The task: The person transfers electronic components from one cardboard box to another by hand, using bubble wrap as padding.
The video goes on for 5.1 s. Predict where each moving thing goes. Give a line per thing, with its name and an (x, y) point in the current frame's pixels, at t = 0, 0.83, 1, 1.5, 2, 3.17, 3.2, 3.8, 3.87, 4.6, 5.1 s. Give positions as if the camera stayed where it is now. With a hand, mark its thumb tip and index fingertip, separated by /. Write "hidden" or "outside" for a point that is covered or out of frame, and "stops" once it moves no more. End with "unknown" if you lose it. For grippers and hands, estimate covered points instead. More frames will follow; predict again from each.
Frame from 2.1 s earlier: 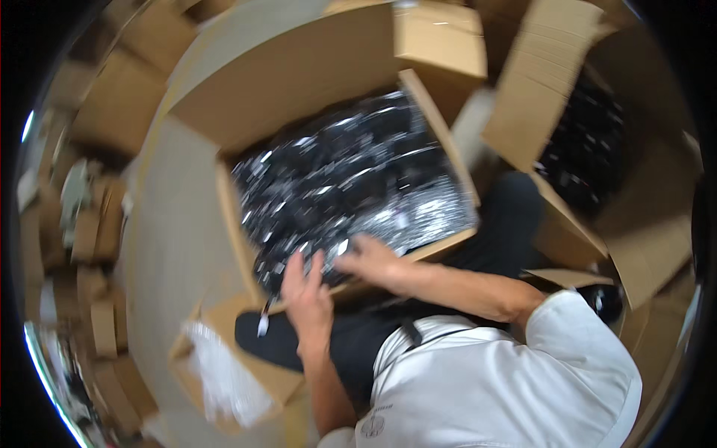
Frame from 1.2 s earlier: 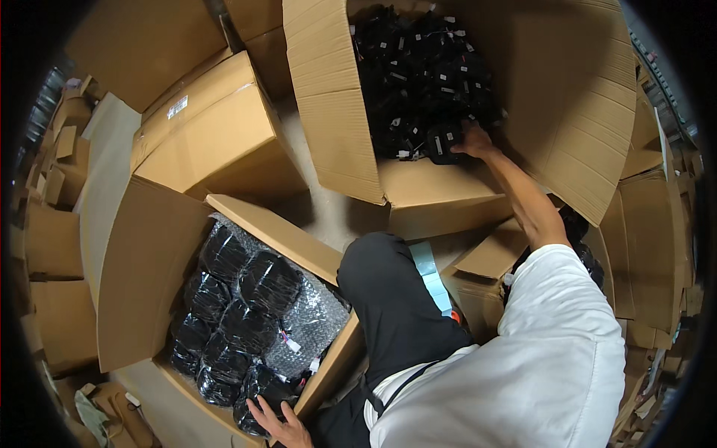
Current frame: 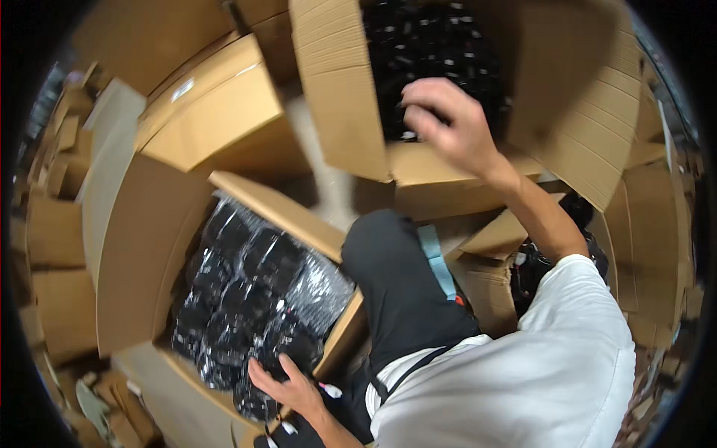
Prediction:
black wrapped electronic component: hidden (458, 130) (454, 109) (310, 303) (311, 287) (317, 291) stops
left hand: (281, 357)/(250, 359) (300, 342)/(273, 334) (298, 338)/(274, 331) (301, 349)/(280, 341) (333, 324)/(312, 311) (294, 347)/(279, 326) (294, 347)/(278, 325) (293, 346)/(273, 322) stops
right hand: (411, 120)/(412, 101) (456, 75)/(458, 87) (480, 45)/(469, 64) (345, 316)/(340, 306) (338, 309)/(308, 288) (339, 362)/(328, 343) (340, 364)/(328, 345) (329, 346)/(316, 338) (333, 354)/(318, 344) (334, 336)/(322, 333) (346, 350)/(324, 332)

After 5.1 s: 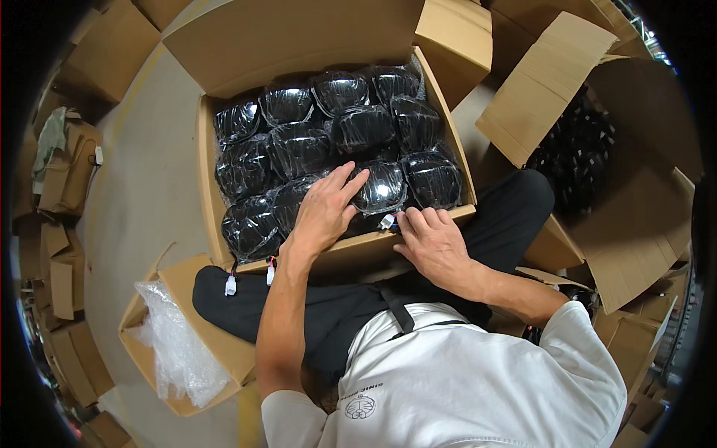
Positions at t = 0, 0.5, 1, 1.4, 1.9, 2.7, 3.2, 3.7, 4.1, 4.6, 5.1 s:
bubble wrap sheet: (181, 349) (181, 349) (181, 349) (181, 349) (181, 349) (181, 349) (181, 349) (181, 349) (181, 349) (173, 341) (135, 350)
left hand: (351, 208)/(365, 171) (351, 208)/(365, 171) (296, 228)/(289, 193) (319, 239)/(315, 186) (325, 225)/(322, 176) (227, 252)/(209, 228) (234, 274)/(226, 269) (296, 261)/(288, 260) (254, 252)/(242, 237) (192, 342)/(187, 342) (95, 386)/(96, 379)
right hand: (400, 249)/(402, 216) (392, 251)/(393, 218) (354, 288)/(348, 261) (286, 289)/(278, 277) (329, 259)/(318, 250) (312, 272)/(306, 248) (264, 239)/(239, 218) (273, 241)/(247, 209) (276, 249)/(258, 219) (292, 242)/(285, 226) (283, 250)/(272, 230)

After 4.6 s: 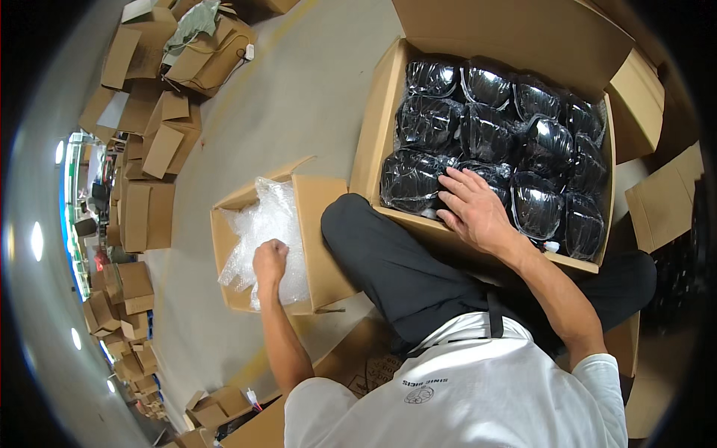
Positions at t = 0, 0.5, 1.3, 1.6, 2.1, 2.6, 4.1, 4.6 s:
bubble wrap sheet: (267, 241) (233, 234) (348, 256) (447, 287) (567, 135) (519, 76) (526, 71) (522, 65)
left hand: (285, 250)/(280, 248) (164, 249)/(169, 243) (173, 250)/(161, 235) (413, 291)/(416, 231) (398, 68)/(399, 53) (457, 16)/(449, 12) outside (454, 14)/(438, 3)
right hand: (444, 213)/(445, 195) (435, 215)/(434, 193) (395, 214)/(392, 207) (444, 279)/(441, 263) (601, 80)/(611, 86) (564, 40)/(566, 37) (573, 36)/(573, 34) (546, 36)/(552, 25)

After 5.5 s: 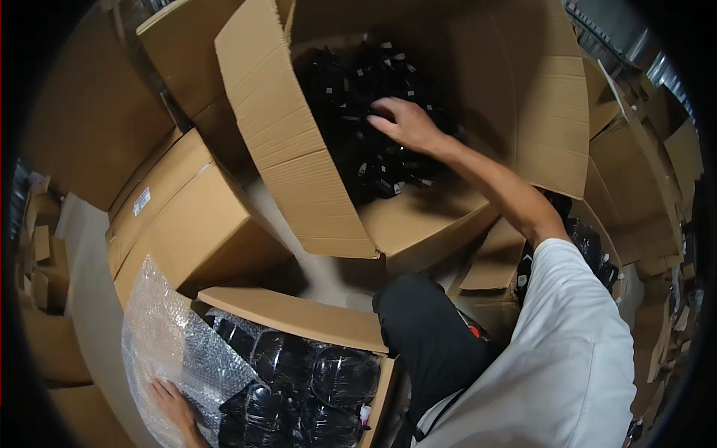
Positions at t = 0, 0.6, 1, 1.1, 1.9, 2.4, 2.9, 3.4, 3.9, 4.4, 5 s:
bubble wrap sheet: (179, 353) (174, 361) (178, 362) (177, 369) (153, 376) stops
black wrapped electronic component: hidden hidden hidden hidden (359, 247) outside outside (219, 447) (224, 447) outside (222, 445)
black wrapped electronic component: hidden hidden hidden (351, 176) (344, 153) (271, 375) (291, 375) (306, 377) (222, 390) (223, 429) hidden
left hand: (168, 383)/(154, 378) (167, 392)/(153, 385) (169, 387)/(155, 382) (168, 393)/(154, 389) (203, 378)/(165, 364) outside outside outside (239, 447)/(216, 435) (241, 443)/(218, 438) (373, 418)/(362, 412)
right hand: (371, 121)/(374, 106) (354, 198)/(352, 153) (346, 173)/(339, 148) (347, 177)/(338, 159) (382, 201)/(398, 165) (299, 431)/(285, 407) (299, 428)/(292, 403) (290, 406)/(305, 407) (203, 408)/(223, 408) outside/(246, 447) (368, 198)/(371, 153)

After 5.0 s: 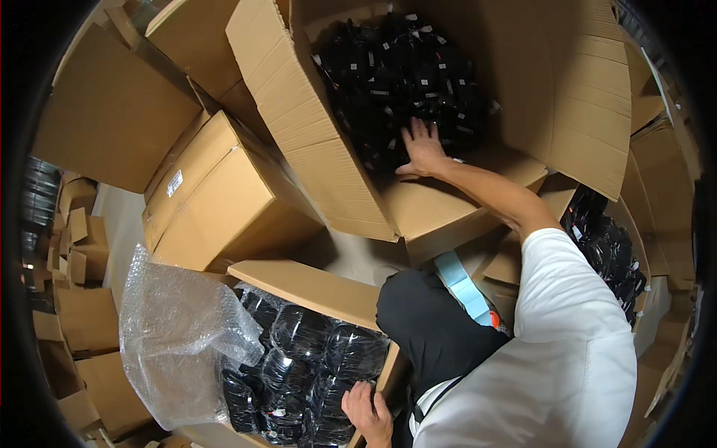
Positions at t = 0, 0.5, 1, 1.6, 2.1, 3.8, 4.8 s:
black wrapped electronic component: hidden hidden (399, 141) (405, 137) (284, 403) (247, 349) (247, 349)
black wrapped electronic component: hidden hidden (417, 151) (428, 140) (321, 394) (280, 416) (251, 295)
left hand: (378, 392)/(370, 385) (381, 391)/(375, 386) (380, 392)/(375, 386) (346, 380)/(354, 365) (283, 433)/(279, 402) outside/(272, 438) (259, 424)/(250, 417)
right hand: (401, 172)/(406, 127) (420, 142)/(422, 119) (397, 134)/(390, 122) (406, 92)/(411, 91) (362, 436)/(349, 441) (297, 436)/(264, 438) (210, 296)/(195, 269)

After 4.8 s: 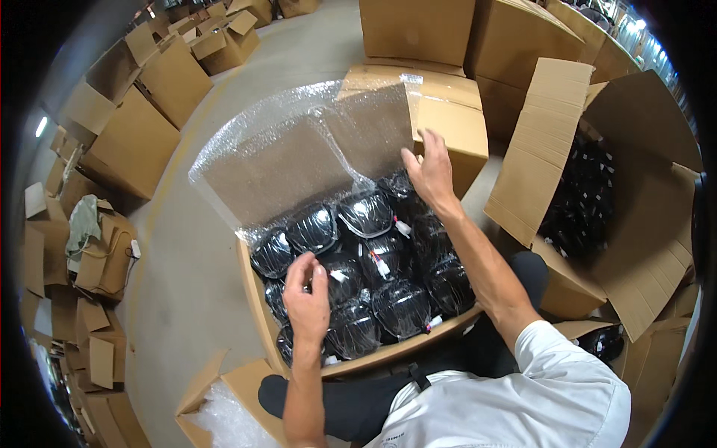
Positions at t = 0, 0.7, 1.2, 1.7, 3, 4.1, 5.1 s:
open cardboard packing box: (353, 246) (353, 246) (353, 246) (353, 246) (353, 246) (358, 264) (318, 283)
bubble wrap sheet: (308, 151) (319, 161) (337, 225) (337, 216) (346, 194) (292, 243) (292, 243)
left hand: (319, 268)/(310, 256) (250, 212)/(250, 207) (294, 276)/(284, 244) (302, 261)/(301, 227) (286, 221)/(288, 215) (267, 287)/(268, 300) (243, 360)/(252, 365)
right hand: (406, 153)/(422, 130) (412, 130)/(400, 121) (390, 231)/(369, 201) (371, 226)/(347, 213) (329, 218)/(327, 202) (443, 235)/(437, 251) (395, 222)/(395, 231)

